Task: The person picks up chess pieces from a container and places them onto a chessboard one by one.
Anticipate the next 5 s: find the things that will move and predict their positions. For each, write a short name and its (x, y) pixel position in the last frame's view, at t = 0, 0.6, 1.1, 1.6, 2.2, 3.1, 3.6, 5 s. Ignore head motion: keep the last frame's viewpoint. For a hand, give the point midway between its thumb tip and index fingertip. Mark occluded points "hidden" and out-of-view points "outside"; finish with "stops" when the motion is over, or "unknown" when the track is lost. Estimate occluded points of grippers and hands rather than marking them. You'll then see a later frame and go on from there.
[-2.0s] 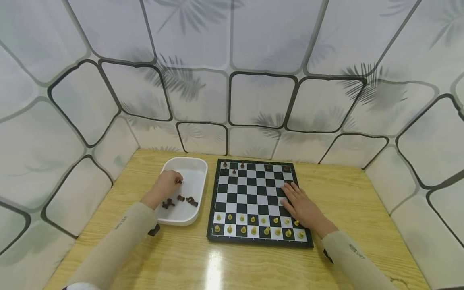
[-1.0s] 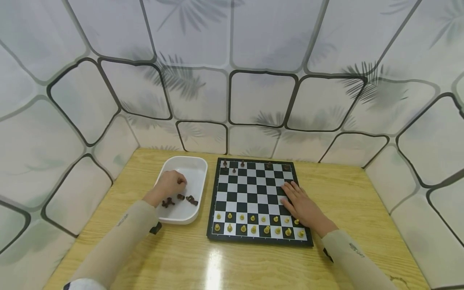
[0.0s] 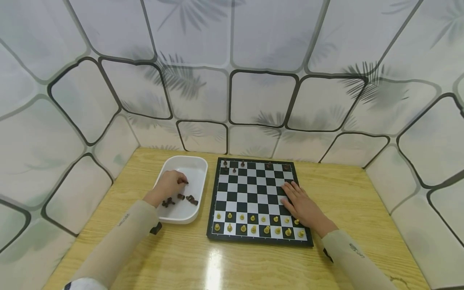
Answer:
tall dark brown chess piece: (183, 180) (188, 170) (197, 161) (214, 155) (236, 156) (255, 156) (260, 158) (261, 163)
left hand: (186, 183) (192, 171) (201, 162) (218, 156) (239, 158) (259, 159) (263, 161) (263, 164)

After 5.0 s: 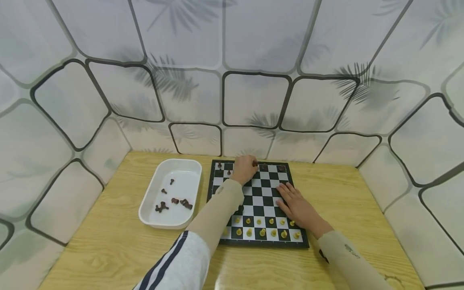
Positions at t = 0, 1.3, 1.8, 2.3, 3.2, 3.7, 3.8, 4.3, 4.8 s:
left hand: (258, 165) (236, 146) (206, 152) (180, 165) (174, 177) (175, 181) (175, 182) (175, 186) (177, 185)

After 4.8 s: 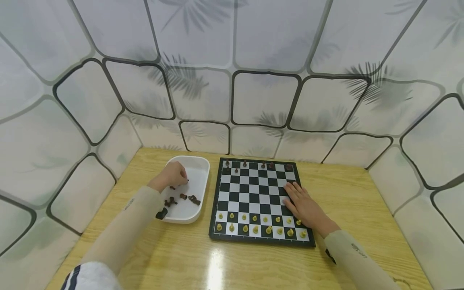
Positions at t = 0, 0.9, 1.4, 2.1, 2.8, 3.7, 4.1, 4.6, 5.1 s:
dark brown chess pawn: (186, 180) (205, 158) (225, 159) (242, 164) (243, 167) (245, 169) stops
left hand: (186, 182) (207, 160) (225, 161) (242, 165) (245, 169) (246, 170) (246, 171) (241, 158) (211, 153)

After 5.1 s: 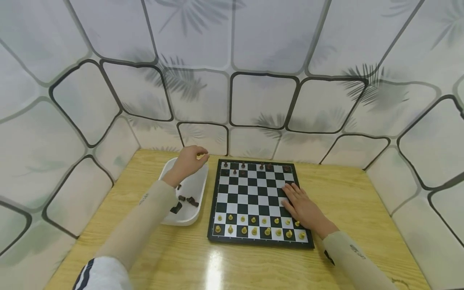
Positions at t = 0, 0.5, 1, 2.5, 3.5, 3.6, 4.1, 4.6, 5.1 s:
dark brown chess pawn: (190, 199) (190, 199) (190, 199) (191, 198) (191, 199) (191, 198) (190, 190) (190, 178) (206, 168)
left hand: (209, 155) (189, 169) (184, 186) (189, 200) (191, 198) (191, 199) (191, 192) (192, 179) (209, 169)

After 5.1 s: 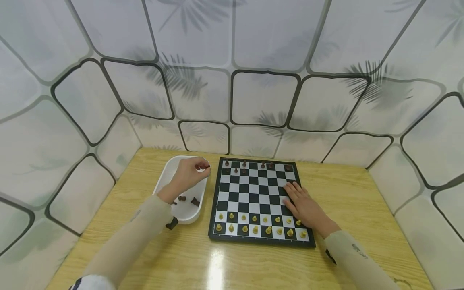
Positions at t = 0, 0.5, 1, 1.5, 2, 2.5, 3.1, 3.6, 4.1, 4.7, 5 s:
dark brown chess pawn: (207, 167) (230, 163) (247, 167) (252, 169) stops
left hand: (210, 168) (233, 164) (249, 168) (255, 168) (255, 169) (256, 170) (256, 168) (233, 156) (203, 163) (184, 181) (181, 187)

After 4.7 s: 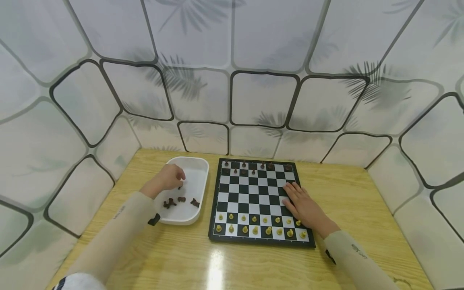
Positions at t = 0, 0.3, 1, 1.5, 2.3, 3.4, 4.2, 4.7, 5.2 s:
dark brown chess pawn: (180, 187) (180, 185) (180, 185) (181, 181) (184, 174) (184, 168) (204, 162) (223, 162) (239, 161)
left hand: (183, 182) (181, 188) (181, 189) (183, 186) (187, 176) (188, 167) (208, 161) (226, 162) (242, 163)

